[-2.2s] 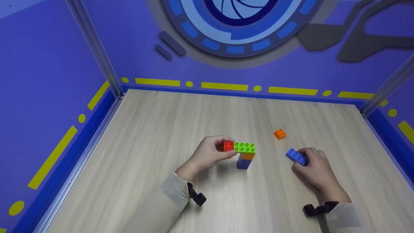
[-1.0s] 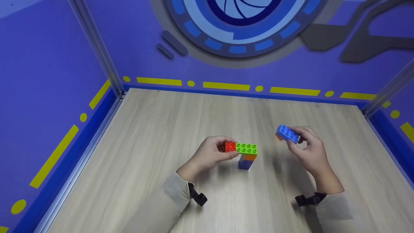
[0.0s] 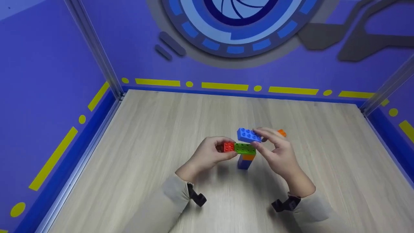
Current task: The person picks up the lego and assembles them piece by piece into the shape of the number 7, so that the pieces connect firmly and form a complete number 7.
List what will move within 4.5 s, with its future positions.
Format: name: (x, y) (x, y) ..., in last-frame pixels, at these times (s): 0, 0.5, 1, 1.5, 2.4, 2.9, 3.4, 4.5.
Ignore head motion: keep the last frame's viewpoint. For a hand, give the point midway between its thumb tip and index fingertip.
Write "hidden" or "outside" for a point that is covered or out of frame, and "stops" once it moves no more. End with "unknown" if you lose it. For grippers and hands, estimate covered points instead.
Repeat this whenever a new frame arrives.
light blue 2x4 lego brick: (250, 135) (239, 142) (238, 143) stops
right hand: (255, 139) (245, 146) (243, 147) (241, 148) (239, 149) (239, 150) (239, 149) (242, 151)

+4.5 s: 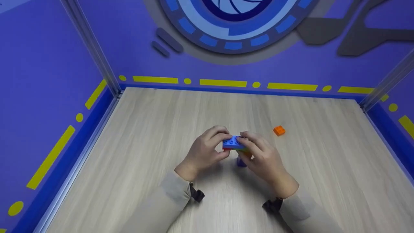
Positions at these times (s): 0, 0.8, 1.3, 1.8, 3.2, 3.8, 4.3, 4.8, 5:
orange 2x2 lego brick: (279, 131) (279, 131) (279, 131) (279, 131) (278, 131) (279, 130) (279, 121) (267, 130) (261, 134)
right hand: (240, 148) (240, 147) (239, 147) (239, 148) (281, 130) (283, 131) (283, 123) (273, 133) (266, 137)

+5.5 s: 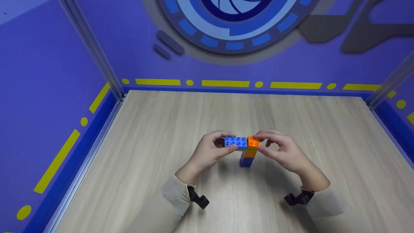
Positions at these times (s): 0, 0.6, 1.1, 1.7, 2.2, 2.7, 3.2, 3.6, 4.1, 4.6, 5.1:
light blue 2x4 lego brick: (235, 142) (236, 142) (235, 142) (236, 142) (235, 140) (235, 132) (235, 128) (233, 126) (232, 126) (230, 130) (228, 133)
orange 2x2 lego brick: (253, 142) (253, 142) (252, 142) (253, 143) (251, 141) (252, 134) (250, 128) (248, 126) (246, 125) (243, 130) (241, 134)
small red lego plate: hidden hidden hidden hidden hidden (230, 139) (230, 134) (228, 132) (227, 131) (225, 135) (223, 138)
dark blue, orange and green lego stack: (248, 156) (248, 156) (248, 156) (248, 156) (247, 155) (247, 152) (247, 148) (246, 147) (246, 146) (243, 149) (242, 152)
left hand: (238, 144) (238, 144) (238, 144) (239, 144) (237, 141) (230, 135) (229, 133) (226, 131) (224, 134) (223, 138) (223, 140)
right hand: (257, 145) (255, 145) (254, 145) (254, 145) (254, 144) (255, 137) (255, 138) (254, 139) (252, 142) (249, 146) (247, 149)

